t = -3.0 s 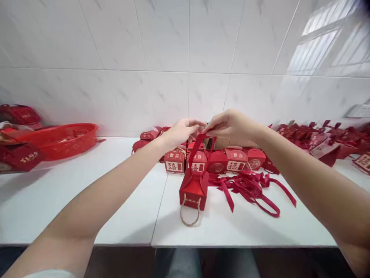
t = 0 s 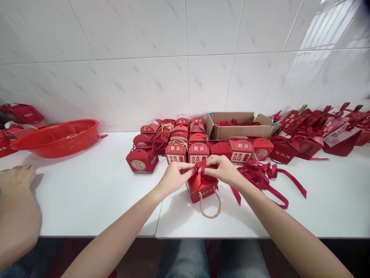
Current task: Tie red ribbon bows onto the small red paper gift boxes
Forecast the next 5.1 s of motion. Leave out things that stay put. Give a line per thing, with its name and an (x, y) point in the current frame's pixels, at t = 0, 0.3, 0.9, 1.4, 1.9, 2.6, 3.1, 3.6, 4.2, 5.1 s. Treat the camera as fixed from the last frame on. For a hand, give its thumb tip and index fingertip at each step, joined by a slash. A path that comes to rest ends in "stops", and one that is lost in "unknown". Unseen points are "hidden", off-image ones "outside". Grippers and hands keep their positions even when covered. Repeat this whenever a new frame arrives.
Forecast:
red gift box with gold rope handle: (202, 184) (202, 187) (203, 187) (201, 186) (200, 186) (204, 186) (259, 189) (343, 154) stops
red satin ribbon: (199, 168) (199, 171) (201, 174) (199, 176) (199, 176) (203, 178) (269, 182) (347, 146) stops
red gift box with gold lettering: (262, 148) (262, 148) (262, 148) (262, 148) (262, 148) (262, 148) (262, 148) (262, 148) (262, 146) (230, 173)
left hand: (197, 169)/(199, 166) (194, 175)/(200, 166) (197, 175)/(202, 177) (182, 173)/(184, 177) (187, 170)/(187, 170) (186, 177)/(186, 176) (182, 173)/(186, 173) (186, 175)/(191, 175) (185, 175)/(190, 173) (193, 197)/(194, 162)
right hand: (200, 169)/(202, 171) (200, 174)/(203, 177) (204, 181)/(211, 179) (216, 177)/(219, 180) (215, 173)/(216, 175) (218, 202)/(219, 160) (260, 203)/(274, 170) (319, 168)/outside (253, 144)/(261, 137) (237, 191)/(238, 166)

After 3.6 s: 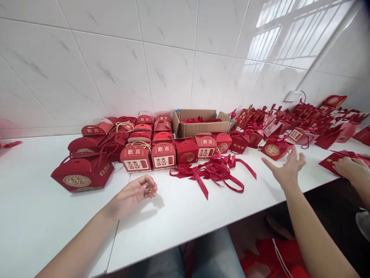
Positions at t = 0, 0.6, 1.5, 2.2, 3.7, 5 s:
red gift box with gold lettering: (223, 143) (222, 142) (193, 176) (164, 186) (166, 189) (165, 182)
red satin ribbon: hidden hidden hidden (206, 183) (178, 170) (184, 150)
left hand: (145, 187)/(152, 185) (145, 186)/(151, 182) (155, 211)/(157, 168) (158, 200)/(143, 163) (165, 177)/(163, 179) (163, 177)/(152, 173)
right hand: (261, 156)/(294, 146) (215, 141)/(222, 134) (201, 192)/(201, 166) (212, 193)/(205, 197) (182, 169)/(175, 176) (198, 109)/(194, 124)

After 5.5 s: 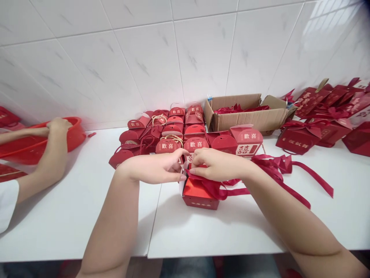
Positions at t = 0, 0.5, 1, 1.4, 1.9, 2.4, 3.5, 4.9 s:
red satin ribbon: (208, 184) (208, 186) (186, 165) (185, 171) (185, 174) (189, 175) (216, 134) (200, 146)
left hand: (188, 177)/(189, 165) (182, 172)/(180, 176) (146, 126)/(148, 127) (125, 116)/(128, 114) (115, 109)/(118, 109) (144, 122)/(127, 105) (221, 113)/(229, 72) (160, 143)/(160, 134)
right hand: (192, 171)/(204, 177) (187, 170)/(194, 178) (230, 177)/(226, 169) (224, 180)/(231, 177) (236, 164)/(230, 160) (233, 146)/(230, 148) (223, 112)/(219, 133) (237, 133)/(258, 149)

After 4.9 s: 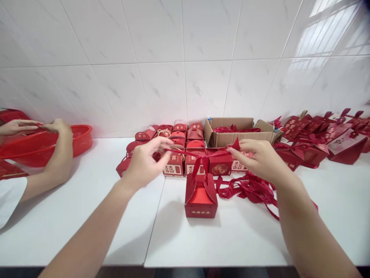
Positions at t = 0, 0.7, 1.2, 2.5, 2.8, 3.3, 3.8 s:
red gift box with gold lettering: (201, 197) (201, 199) (201, 204) (196, 199) (195, 199) (193, 201) (198, 207)
red satin ribbon: (202, 158) (199, 185) (201, 185) (194, 184) (195, 184) (196, 189) (201, 196)
left hand: (170, 153)/(171, 146) (183, 179)/(187, 184) (198, 185)/(201, 192) (177, 179)/(181, 184) (184, 178)/(182, 185) (187, 181)/(178, 189) (185, 183)/(188, 190)
right hand: (231, 149)/(247, 163) (211, 192)/(214, 182) (216, 176)/(218, 185) (214, 188)/(220, 190) (211, 181)/(211, 184) (217, 192)/(219, 194) (211, 233)/(217, 179)

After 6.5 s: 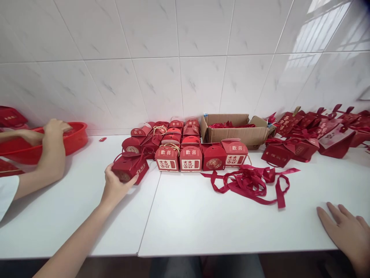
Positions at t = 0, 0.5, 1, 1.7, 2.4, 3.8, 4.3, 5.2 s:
red gift box with red cord handle: (130, 168) (128, 200) (191, 184) (200, 176) stops
red satin ribbon: hidden hidden hidden (224, 179) (218, 160) (228, 141) (304, 174) (229, 196)
left hand: (138, 175)/(115, 163) (135, 218)/(100, 200) (192, 205)/(171, 180) (186, 208)/(185, 187) unknown

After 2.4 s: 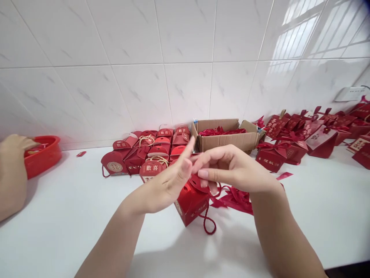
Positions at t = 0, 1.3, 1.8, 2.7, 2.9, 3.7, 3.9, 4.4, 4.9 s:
red gift box with red cord handle: (192, 201) (192, 201) (192, 201) (191, 198) (191, 196) (202, 195) (200, 196) (200, 197) (197, 198)
red satin ribbon: (208, 188) (218, 164) (308, 195) (225, 217) (225, 217) (230, 219) stops
right hand: (198, 173)/(190, 173) (236, 162)/(214, 149) (310, 113)/(286, 143) (199, 179)/(211, 179) (203, 177)/(213, 177) (207, 180)/(215, 185) (206, 181)/(214, 187) (209, 183)/(219, 189) (207, 182)/(220, 189)

